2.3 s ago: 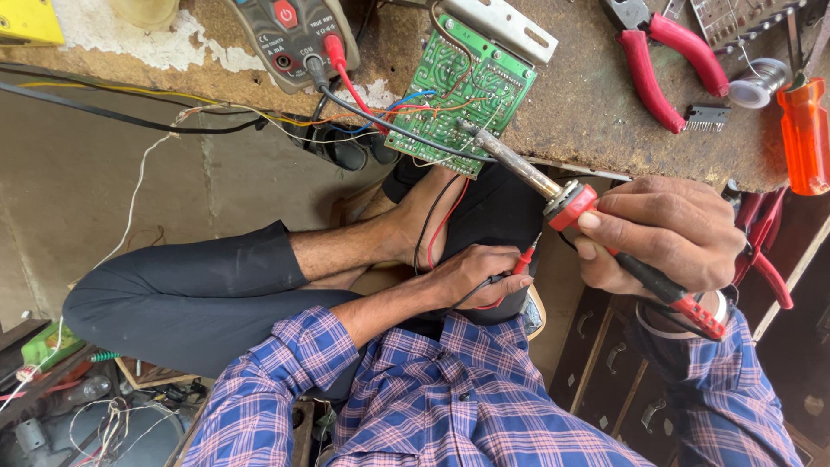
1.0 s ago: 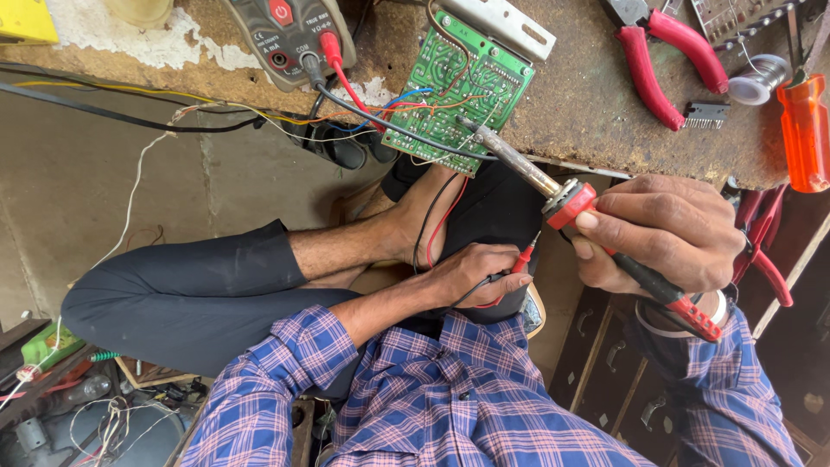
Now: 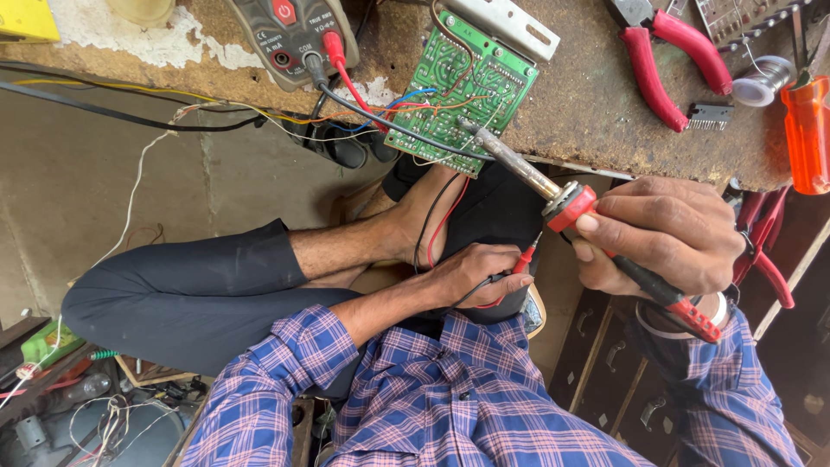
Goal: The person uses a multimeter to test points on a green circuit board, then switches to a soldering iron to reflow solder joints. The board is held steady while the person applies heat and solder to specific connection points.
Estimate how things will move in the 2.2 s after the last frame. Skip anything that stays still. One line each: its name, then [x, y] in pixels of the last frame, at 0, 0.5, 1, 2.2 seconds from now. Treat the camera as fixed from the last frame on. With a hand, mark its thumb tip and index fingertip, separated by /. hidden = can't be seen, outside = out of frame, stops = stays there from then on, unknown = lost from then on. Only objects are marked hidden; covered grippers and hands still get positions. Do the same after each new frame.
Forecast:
red and black soldering iron: [582, 215] [588, 210] [594, 202] outside
left hand: [528, 283]/[516, 280] [529, 282]/[516, 281] [530, 281]/[519, 280] [418, 261]/[421, 227]
right hand: [572, 229]/[587, 217] [579, 229]/[596, 215] [586, 218]/[606, 201] outside

